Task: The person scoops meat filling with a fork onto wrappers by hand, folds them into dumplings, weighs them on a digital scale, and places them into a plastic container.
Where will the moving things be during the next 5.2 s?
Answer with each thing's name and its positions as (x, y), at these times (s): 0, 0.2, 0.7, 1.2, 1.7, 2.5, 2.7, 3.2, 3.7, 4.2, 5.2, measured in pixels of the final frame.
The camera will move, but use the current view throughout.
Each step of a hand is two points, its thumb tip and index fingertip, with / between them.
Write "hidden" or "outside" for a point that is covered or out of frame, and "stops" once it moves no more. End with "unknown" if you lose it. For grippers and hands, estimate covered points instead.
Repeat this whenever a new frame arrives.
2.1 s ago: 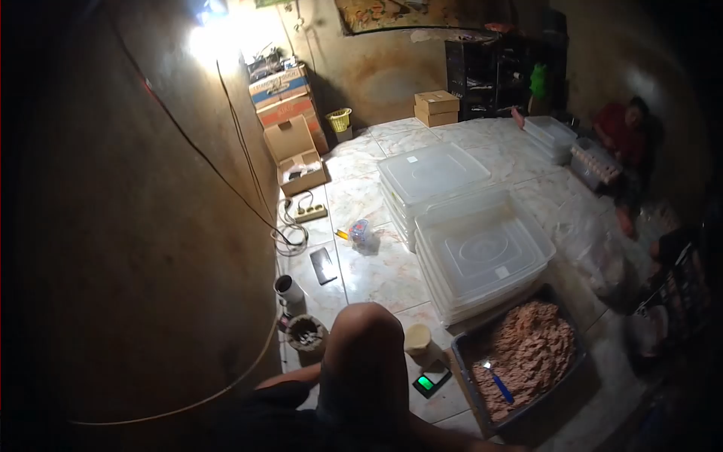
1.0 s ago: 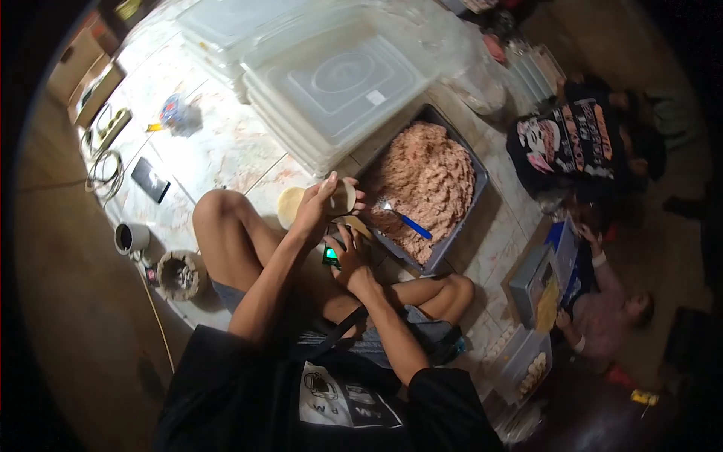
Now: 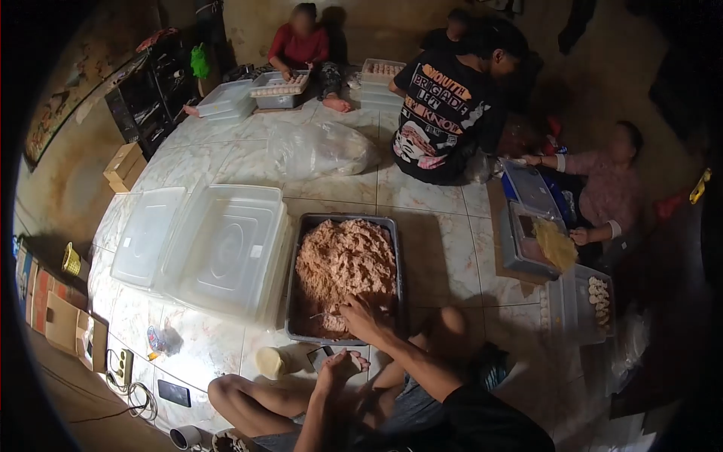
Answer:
blue-handled fork: (333, 313) (333, 315) (332, 320) (340, 314) (374, 313) (383, 326) (376, 325) (330, 339) (270, 353) (253, 357) (213, 379)
dumpling wrapper with meat filling: (348, 364) (351, 364) (345, 367) (352, 358) (354, 361) (337, 361) (326, 352) (334, 338) (321, 343) (318, 343) (324, 360)
left hand: (343, 350)/(356, 355) (346, 351)/(357, 353) (338, 358)/(346, 354) (343, 343)/(358, 349) (345, 346)/(357, 349) (319, 350)/(336, 344) (306, 339)/(322, 333) (342, 330)/(340, 325) (284, 334)/(321, 328) (286, 334)/(320, 325) (289, 334)/(327, 325)
right hand: (342, 315)/(344, 312) (354, 322)/(353, 316) (377, 324)/(374, 318) (386, 318)/(388, 320) (383, 313)/(385, 314) (380, 329)/(384, 329) (383, 324)/(381, 322) (367, 342)/(369, 339) (349, 349)/(353, 348) (340, 350)/(343, 350) (340, 341)/(344, 334)

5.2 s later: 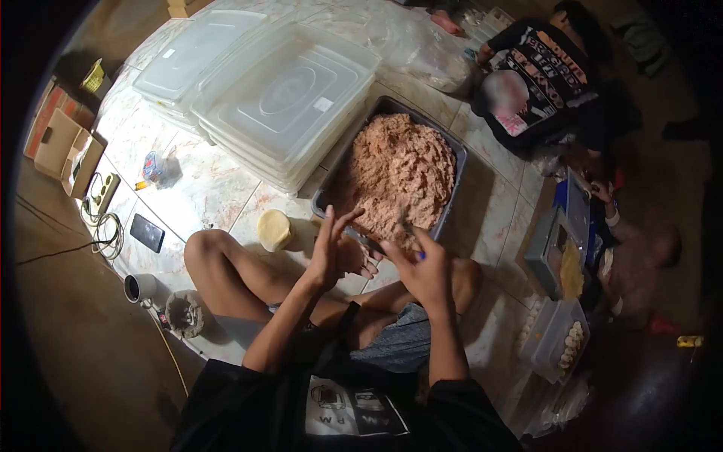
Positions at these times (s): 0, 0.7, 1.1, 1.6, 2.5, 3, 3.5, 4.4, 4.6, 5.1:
blue-handled fork: (411, 238) (401, 264) (408, 269) (403, 273) (406, 280) (422, 255) (398, 256) (455, 239) (386, 261) (410, 250)
dumpling wrapper with meat filling: (351, 254) (379, 249) (379, 256) (370, 249) (374, 246) (381, 225) (372, 236) (375, 243) (364, 251) (326, 242)
left hand: (330, 208)/(370, 218) (387, 252)/(378, 236) (391, 266)/(386, 245) (404, 266)/(381, 237) (403, 262)/(386, 236) (407, 243)/(386, 225) (377, 237)/(367, 231) (395, 258)/(383, 244) (386, 255)/(372, 244) (338, 252)/(331, 238)
right hand: (388, 242)/(393, 236) (402, 265)/(397, 259) (400, 271)/(394, 264) (404, 271)/(402, 270) (404, 276)/(402, 267) (429, 259)/(425, 256) (406, 258)/(411, 265) (460, 246)/(457, 246) (399, 268)/(401, 269) (414, 249)/(415, 255)

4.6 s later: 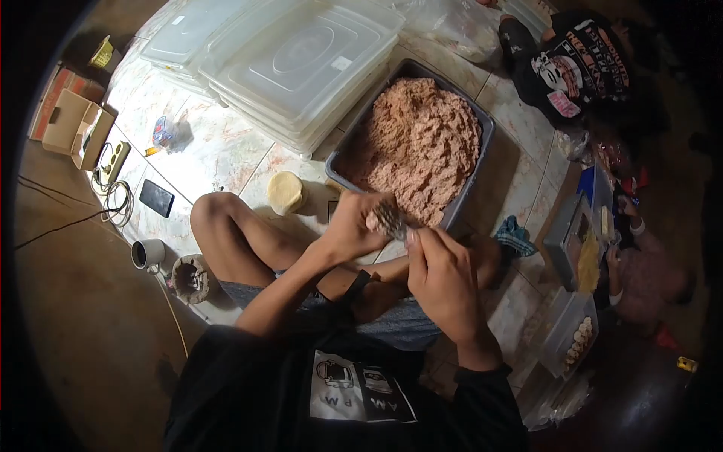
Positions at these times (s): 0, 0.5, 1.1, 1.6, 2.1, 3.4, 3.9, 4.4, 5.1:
blue-handled fork: (401, 232) (429, 222) (441, 208) (470, 209) (441, 214) (381, 212) (377, 215) (387, 223) (469, 197)
dumpling wrapper with meat filling: (378, 219) (340, 207) (342, 209) (340, 212) hidden hidden hidden hidden hidden
dumpling wrapper with meat filling: hidden hidden hidden (285, 183) (343, 193) (360, 204) (353, 206) (357, 205) (385, 203)
left hand: (402, 225)/(388, 212) (352, 218)/(345, 203) (350, 234)/(347, 203) (291, 198)/(293, 191) (330, 174)/(344, 165) (330, 179)/(367, 180) (318, 180)/(360, 183) (327, 172)/(365, 176) (399, 216)/(392, 193)
right hand: (415, 240)/(417, 242) (433, 221)/(434, 227) (421, 209)/(420, 214) (444, 211)/(448, 214) (418, 207)/(422, 212) (381, 221)/(389, 222) (375, 220)/(384, 223) (386, 226)/(393, 225) (448, 205)/(444, 205)

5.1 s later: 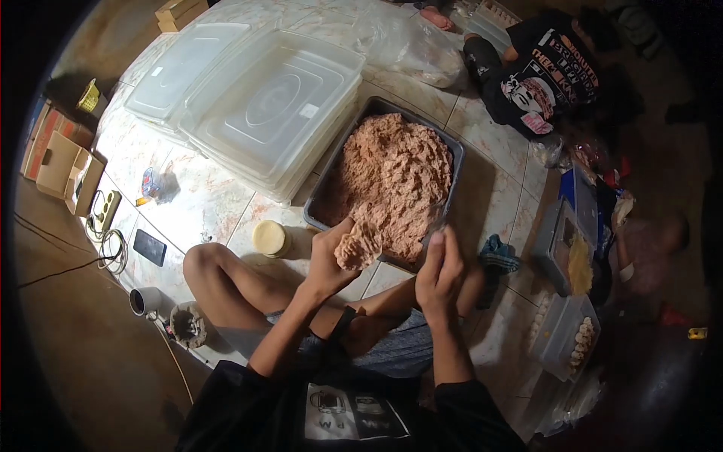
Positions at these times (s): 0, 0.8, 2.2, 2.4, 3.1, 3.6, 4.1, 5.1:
blue-handled fork: (437, 229) (396, 270) (400, 282) (392, 279) (387, 233) (388, 264) (373, 279) (430, 255)
dumpling wrapper with meat filling: (358, 245) (356, 242) (358, 250) (372, 256) (342, 252) (352, 252) (356, 262) (363, 261)
left hand: (372, 255)/(364, 235) (385, 264)/(362, 230) (376, 254)/(359, 244) (381, 254)/(368, 252) (371, 259)/(354, 246) (362, 253)/(354, 247) (360, 262)/(357, 252) (381, 275)/(374, 250)
right hand: (417, 240)/(415, 240) (407, 279)/(404, 271) (410, 282)/(410, 286) (398, 277)/(403, 283) (393, 232)/(395, 234) (398, 271)/(408, 272) (388, 277)/(399, 278) (439, 255)/(445, 257)

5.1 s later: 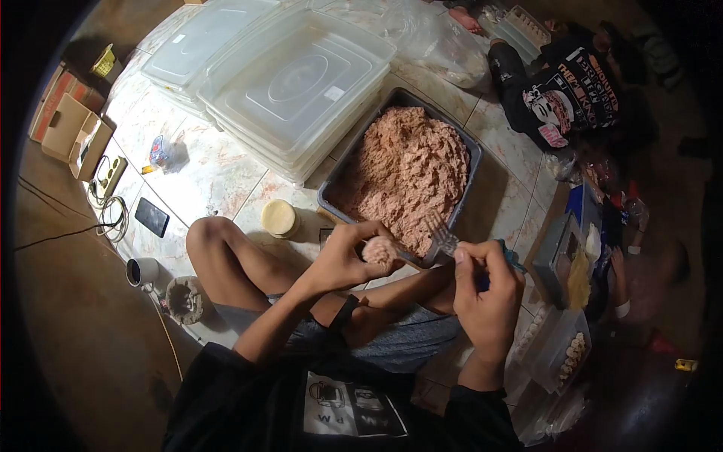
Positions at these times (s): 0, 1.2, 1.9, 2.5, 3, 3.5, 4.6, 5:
blue-handled fork: (454, 251) (391, 215) hidden hidden (399, 221) stops
dumpling wrapper with meat filling: hidden hidden (320, 170) (298, 153) (285, 143) stops
dumpling wrapper with meat filling: (378, 251) (324, 232) (293, 249) (316, 259) (328, 246) (331, 241) (316, 248) (297, 202)
dumpling wrapper with meat filling: hidden hidden hidden hidden hidden (278, 211) (265, 218) (273, 217)
left hand: (395, 266)/(391, 241) (350, 224)/(330, 239) (317, 246)/(301, 253) (344, 258)/(323, 250) (307, 239)/(298, 204) (288, 222)/(281, 214) (252, 199)/(267, 198) (263, 197)/(278, 198)
right hand: (460, 252)/(466, 255) (395, 219)/(398, 212) (302, 183)/(307, 166) (243, 139)/(287, 147) (327, 258)/(315, 227) (331, 253)/(328, 234) (314, 252)/(311, 244) (231, 112)/(272, 128)

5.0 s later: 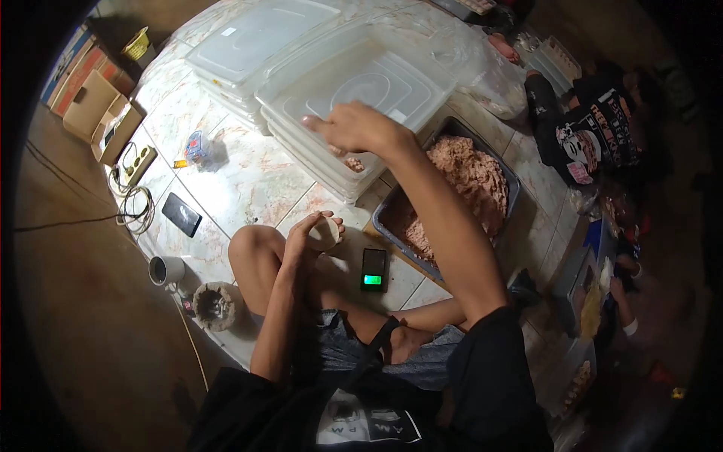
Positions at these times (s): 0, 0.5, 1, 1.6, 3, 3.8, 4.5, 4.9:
blue-handled fork: (459, 253) (459, 253) (492, 243) (480, 253) (455, 264) (444, 279) (481, 273) (473, 267)
dumpling wrapper with meat filling: (354, 223) (339, 153) stops
dumpling wrapper with meat filling: (324, 234) (319, 238) (409, 277) (411, 275) (379, 250) (391, 257) (405, 267) (440, 299)
left hand: (317, 213)/(330, 214) (313, 218)/(324, 217) (415, 259)/(418, 260) (413, 258)/(417, 261) (378, 230)/(382, 230) (363, 231)/(398, 238) (392, 238)/(421, 251) (446, 301)/(445, 283)
right hand: (303, 123)/(342, 146) (461, 218)/(468, 220) (468, 247)/(466, 249) (465, 258)/(461, 256) (452, 268)/(452, 267) (440, 287)/(443, 286) (458, 271)/(466, 262) (462, 269)/(458, 264)

